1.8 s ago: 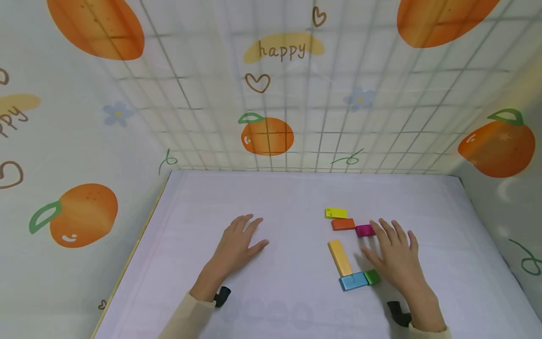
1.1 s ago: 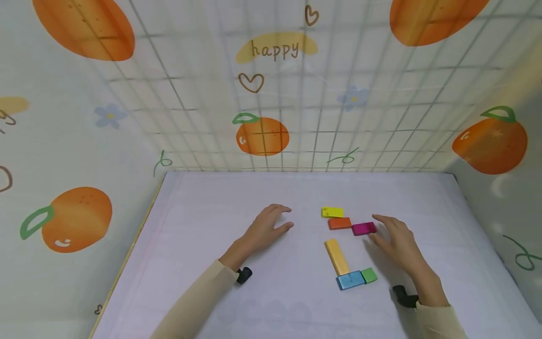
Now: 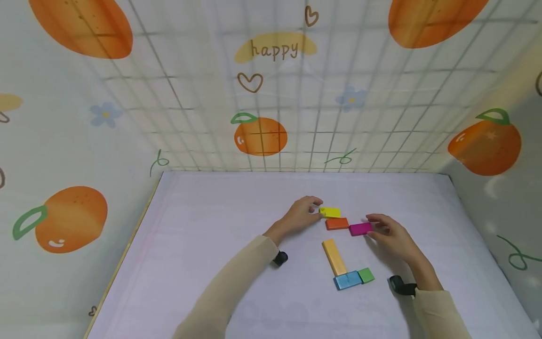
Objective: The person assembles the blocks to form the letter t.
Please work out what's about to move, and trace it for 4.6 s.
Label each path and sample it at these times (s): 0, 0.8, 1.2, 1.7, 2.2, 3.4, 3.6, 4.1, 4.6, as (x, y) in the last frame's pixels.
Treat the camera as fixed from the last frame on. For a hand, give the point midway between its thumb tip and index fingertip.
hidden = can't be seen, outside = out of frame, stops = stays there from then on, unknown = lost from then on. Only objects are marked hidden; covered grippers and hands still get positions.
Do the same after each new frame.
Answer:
short bright yellow block: (330, 213) (331, 212) (330, 212) (329, 213) (326, 213) (299, 215) (291, 216) (270, 221) (256, 226)
magenta block: (361, 229) (362, 229) (361, 229) (361, 228) (361, 226) (343, 219) (342, 218) (334, 217) (325, 216)
left hand: (320, 209) (323, 211) (323, 211) (321, 211) (318, 210) (290, 213) (282, 215) (261, 220) (247, 226)
right hand: (365, 224) (364, 225) (363, 225) (364, 223) (365, 222) (348, 215) (347, 215) (338, 213) (331, 212)

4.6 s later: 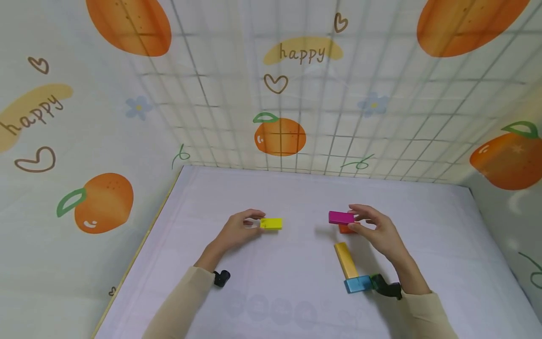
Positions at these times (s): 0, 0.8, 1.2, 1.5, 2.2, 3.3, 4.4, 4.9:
magenta block: (341, 218) (329, 223) (322, 226) (316, 228) (300, 227) (287, 231) stops
right hand: (347, 215) (334, 220) (327, 224) (321, 224) (306, 224) (291, 226) stops

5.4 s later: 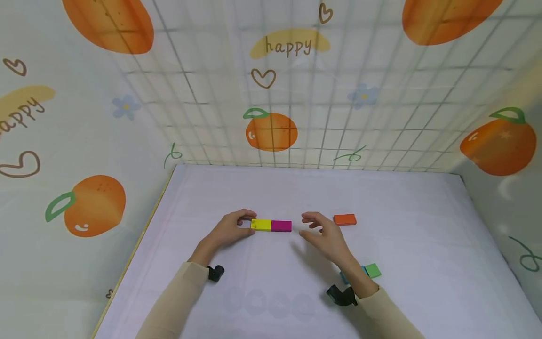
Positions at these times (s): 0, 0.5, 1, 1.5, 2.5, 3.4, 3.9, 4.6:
red-orange block: (345, 219) (345, 219) (345, 219) (345, 219) (344, 219) (344, 219) (342, 218) (331, 214)
right hand: (299, 223) (317, 228) (339, 228) (352, 217) (343, 216) (343, 217) (341, 217) (328, 214)

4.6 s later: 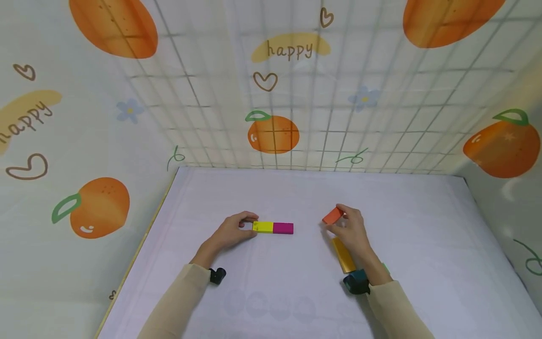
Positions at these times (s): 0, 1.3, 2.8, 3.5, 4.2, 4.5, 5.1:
red-orange block: (333, 216) (295, 210) (275, 211) stops
right hand: (330, 216) (292, 210) (270, 211) (270, 212) (270, 213) (270, 212) (277, 208)

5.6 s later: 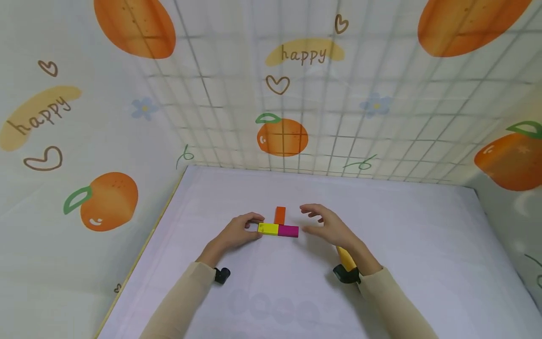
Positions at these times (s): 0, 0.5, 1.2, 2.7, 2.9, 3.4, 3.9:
right hand: (299, 217) (312, 229) (340, 248) (344, 258) (343, 258) (341, 258) (338, 255)

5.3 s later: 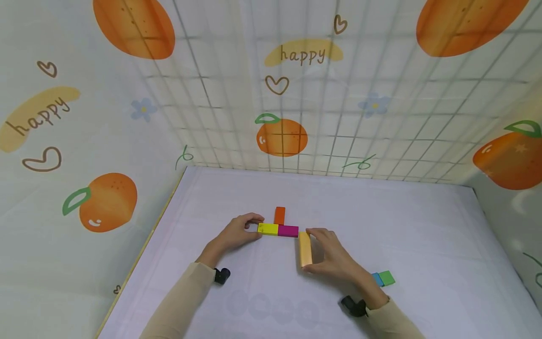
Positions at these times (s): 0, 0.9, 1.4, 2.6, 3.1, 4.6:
long amber block: (305, 250) (284, 247) (277, 249) stops
right hand: (302, 249) (280, 247) (274, 248) (273, 250) (273, 250) (307, 251)

